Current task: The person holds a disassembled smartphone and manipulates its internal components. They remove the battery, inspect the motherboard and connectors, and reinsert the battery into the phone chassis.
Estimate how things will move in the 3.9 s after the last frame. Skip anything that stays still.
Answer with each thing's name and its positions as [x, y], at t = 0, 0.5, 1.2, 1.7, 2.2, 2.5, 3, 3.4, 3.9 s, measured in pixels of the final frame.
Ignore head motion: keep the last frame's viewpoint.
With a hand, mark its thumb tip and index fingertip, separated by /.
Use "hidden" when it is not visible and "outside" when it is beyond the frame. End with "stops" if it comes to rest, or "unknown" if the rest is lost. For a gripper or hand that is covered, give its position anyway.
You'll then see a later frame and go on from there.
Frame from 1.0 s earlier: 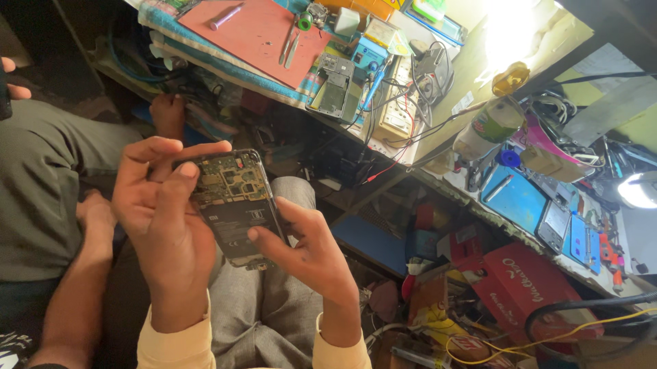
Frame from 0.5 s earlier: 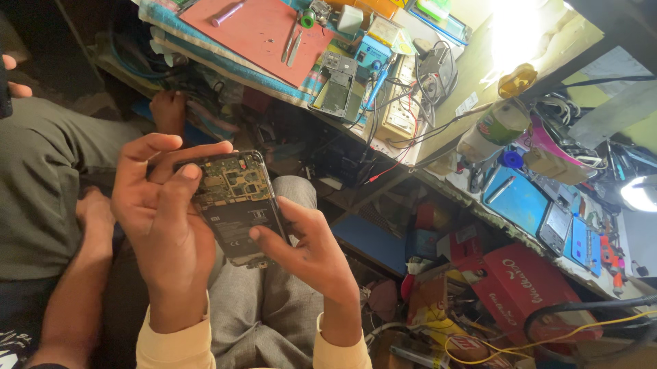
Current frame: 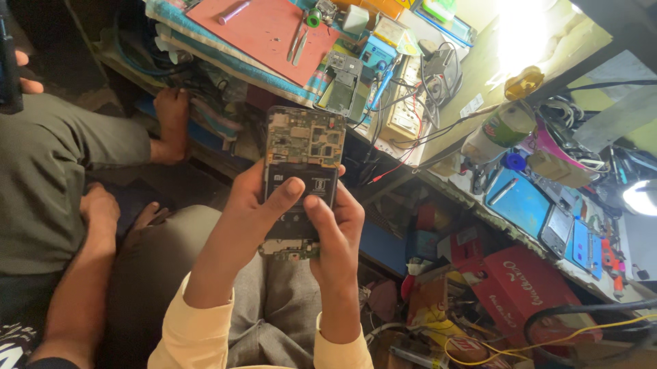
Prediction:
disassembled black smartphone: [301, 181] [249, 151] [277, 161] [277, 165] [276, 155] [316, 174] [324, 173] [316, 173] [302, 176]
left hand: [295, 180]/[313, 158] [240, 151]/[263, 112] [225, 138]/[298, 131] [232, 139]/[294, 134] [266, 151]/[229, 92] [296, 170]/[287, 121] [294, 163]/[304, 132] [290, 160]/[301, 132] [279, 159]/[288, 133]
right hand: [309, 199]/[302, 178] [287, 199]/[303, 180] [299, 198]/[305, 196] [274, 195]/[299, 177] [282, 186]/[291, 165] [337, 184]/[320, 162] [349, 183]/[326, 160] [332, 186]/[319, 161] [311, 187]/[302, 161]

